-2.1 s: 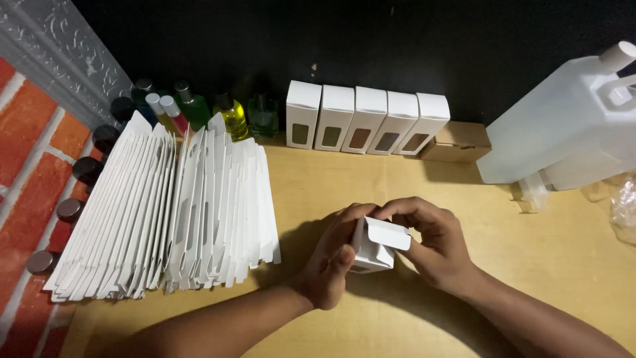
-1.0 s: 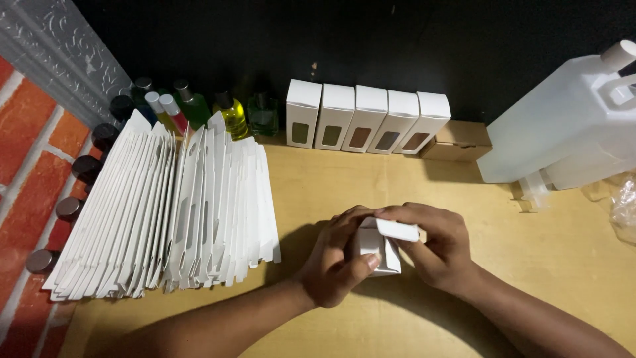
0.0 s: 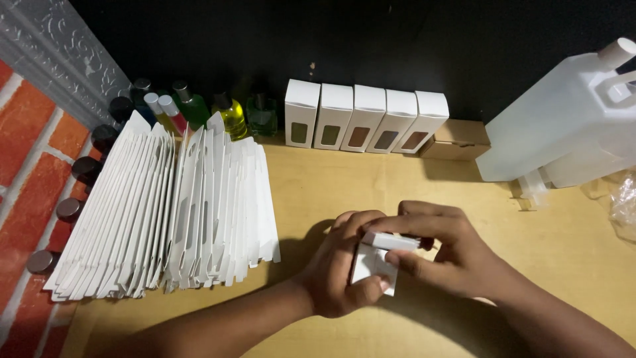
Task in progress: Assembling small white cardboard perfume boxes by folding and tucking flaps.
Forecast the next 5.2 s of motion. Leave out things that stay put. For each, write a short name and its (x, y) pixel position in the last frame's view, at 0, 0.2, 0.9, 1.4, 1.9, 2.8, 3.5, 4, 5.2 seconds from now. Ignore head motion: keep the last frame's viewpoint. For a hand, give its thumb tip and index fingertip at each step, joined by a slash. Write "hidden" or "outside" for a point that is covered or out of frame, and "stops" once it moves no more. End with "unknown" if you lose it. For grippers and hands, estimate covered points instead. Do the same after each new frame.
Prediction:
white cardboard perfume box: (378, 262) (379, 261) (370, 253) (373, 251) (376, 248) (371, 243) (371, 239) (370, 241) (373, 247)
left hand: (380, 280)/(384, 228) (382, 277)/(382, 233) (386, 276)/(382, 211) (367, 274)/(382, 211) (372, 279)/(382, 211) (357, 260)/(377, 202) (349, 251)/(370, 193) (352, 236)/(368, 199) (342, 243)/(378, 212)
right hand: (392, 255)/(369, 225) (395, 273)/(376, 220) (397, 271)/(363, 238) (390, 268)/(362, 228) (392, 259)/(380, 214) (396, 240)/(404, 233) (384, 263)/(393, 239) (405, 261)/(403, 257) (391, 282)/(443, 265)

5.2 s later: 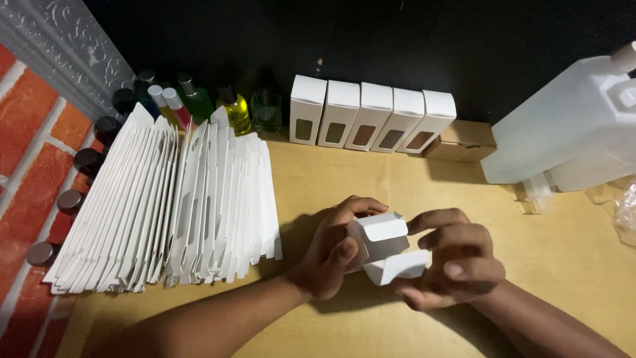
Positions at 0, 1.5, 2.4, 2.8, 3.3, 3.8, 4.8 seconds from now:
white cardboard perfume box: (380, 248) (375, 237) (384, 247) (380, 235) (376, 233) (373, 232) (383, 242)
left hand: (350, 243)/(385, 212) (372, 244)/(373, 243) (366, 245)/(382, 207) (353, 232)/(375, 191) (347, 224)/(369, 181) (341, 235)/(381, 188) (360, 238)/(393, 202)
right hand: (397, 283)/(451, 268) (404, 243)/(393, 222) (473, 282)/(409, 251) (413, 254)/(392, 248) (408, 254)/(387, 231) (388, 254)/(388, 217) (381, 282)/(399, 233)

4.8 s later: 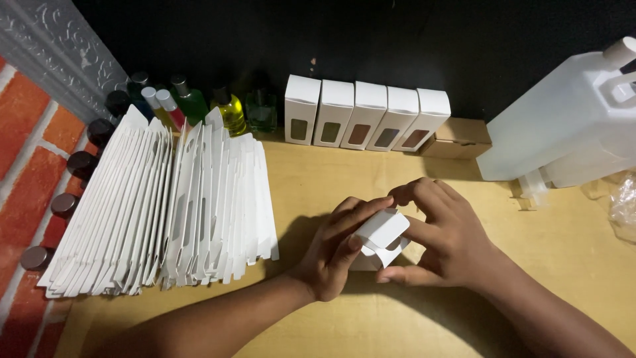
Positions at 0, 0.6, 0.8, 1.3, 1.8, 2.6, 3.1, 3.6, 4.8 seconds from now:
white cardboard perfume box: (379, 241) (374, 236) (372, 237) (370, 237) (370, 239) (376, 245) (365, 244) (363, 245) (368, 263)
left hand: (355, 237)/(388, 201) (355, 228)/(384, 195) (351, 226)/(385, 198) (355, 223)/(390, 191) (341, 234)/(385, 192) (354, 241)/(393, 200) (354, 237)/(386, 211) (351, 232)/(368, 212) (340, 247)/(374, 242)
right hand: (377, 281)/(395, 231) (380, 268)/(397, 218) (385, 256)/(389, 222) (369, 268)/(385, 218) (367, 277)/(384, 225) (365, 282)/(389, 243) (370, 271)/(382, 221) (366, 276)/(378, 226) (384, 306)/(365, 264)

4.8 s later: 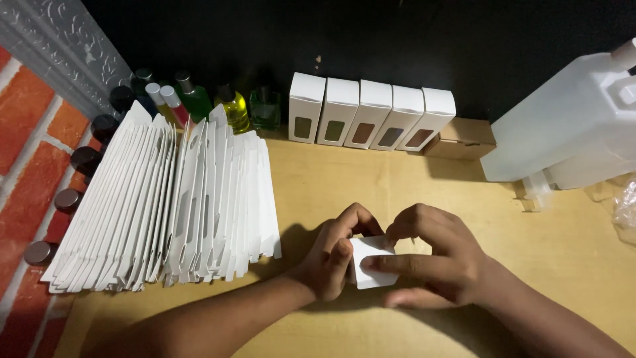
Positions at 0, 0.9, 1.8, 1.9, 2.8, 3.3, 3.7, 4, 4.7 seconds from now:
white cardboard perfume box: (372, 262) (366, 235) (424, 174) (428, 171) (428, 158) stops
white cardboard perfume box: hidden hidden hidden hidden hidden hidden hidden (185, 200) (353, 222)
left hand: (344, 245)/(377, 241) (366, 235)/(368, 195) (385, 234)/(367, 179) (387, 239)/(378, 189) (398, 354)/(378, 331) (392, 346)/(374, 324) (394, 345)/(374, 323) (397, 341)/(372, 320) (291, 202)/(391, 174)
right hand: (387, 305)/(368, 264) (379, 256)/(375, 232) (433, 193)/(441, 162) (441, 189)/(450, 158) (274, 231)/(262, 211) (191, 201)/(158, 192) (177, 192)/(166, 198) (206, 190)/(201, 177) (392, 236)/(394, 229)

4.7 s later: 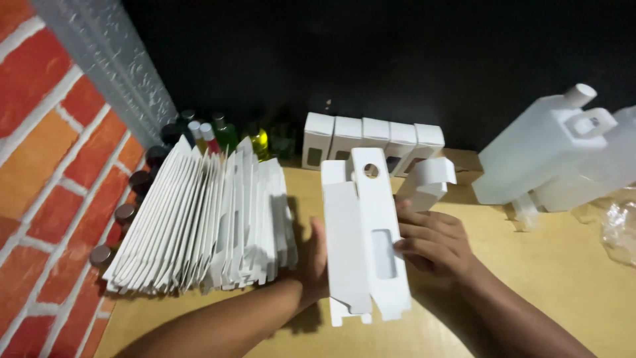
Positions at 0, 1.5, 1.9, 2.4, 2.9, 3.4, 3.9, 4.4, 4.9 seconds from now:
white cardboard perfume box: (364, 239) (386, 219) (396, 233) (403, 240) (405, 228) (404, 234) (410, 235) (401, 232) (402, 234)
left hand: (312, 221)/(394, 199) (359, 212)/(368, 231) (423, 316)/(401, 279) (417, 277)/(412, 194) (407, 250)/(388, 197) (415, 252)/(404, 230) (417, 252)/(410, 218) (409, 236)/(399, 198) (410, 237)/(398, 199)
right hand: (397, 250)/(399, 244) (420, 255)/(423, 217) (430, 248)/(426, 222) (431, 271)/(411, 209) (409, 247)/(406, 196) (420, 252)/(408, 203) (437, 254)/(445, 214) (492, 206)/(497, 178) (478, 193)/(477, 182)

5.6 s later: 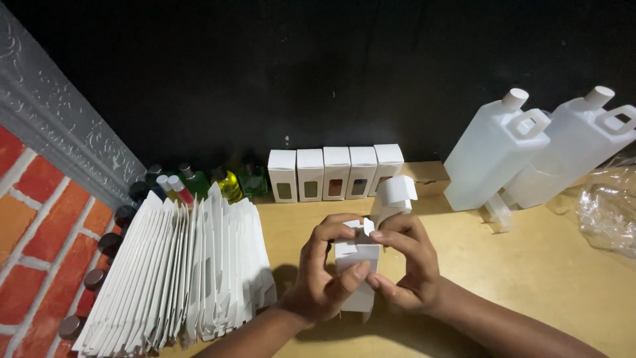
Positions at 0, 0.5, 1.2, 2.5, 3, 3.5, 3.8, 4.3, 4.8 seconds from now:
white cardboard perfume box: (357, 266) (358, 263) (369, 285) (375, 293) (381, 293) (368, 284) (361, 272) (358, 264) (354, 280)
left hand: (359, 265)/(352, 235) (363, 270)/(350, 237) (386, 314)/(359, 273) (381, 318)/(373, 281) (381, 320)/(357, 282) (373, 298)/(353, 250) (360, 281)/(355, 214) (344, 288)/(373, 230) (345, 278)/(373, 218)
right hand: (372, 274)/(376, 236) (374, 277)/(379, 235) (404, 322)/(392, 266) (398, 333)/(396, 282) (400, 325)/(401, 277) (387, 312)/(364, 269) (379, 305)/(367, 248) (364, 279)/(369, 239) (384, 291)/(388, 226)

